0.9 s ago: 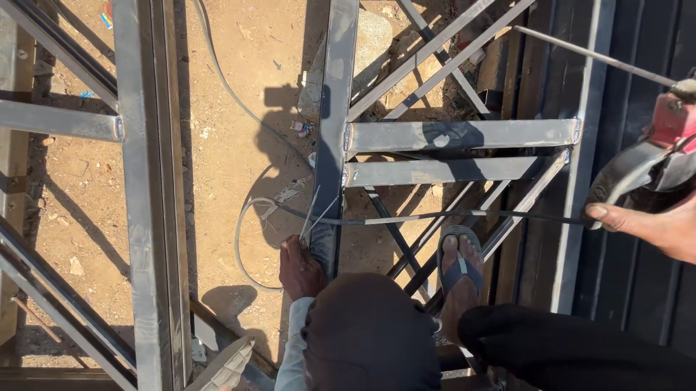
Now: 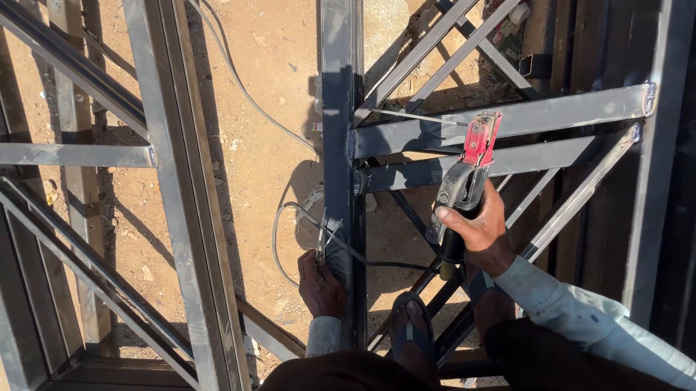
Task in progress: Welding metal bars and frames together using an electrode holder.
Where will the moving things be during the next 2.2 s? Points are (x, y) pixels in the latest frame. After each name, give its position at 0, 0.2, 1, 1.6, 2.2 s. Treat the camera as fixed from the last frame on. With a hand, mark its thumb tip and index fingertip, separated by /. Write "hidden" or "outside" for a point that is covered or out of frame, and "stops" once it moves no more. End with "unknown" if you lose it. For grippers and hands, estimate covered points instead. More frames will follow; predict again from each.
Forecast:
red and black electrode holder with welding rod: (470, 179) (457, 191) (439, 175) (444, 169) (442, 168)
right hand: (442, 208)/(455, 177) (427, 222)/(441, 188) (411, 214)/(429, 170) stops

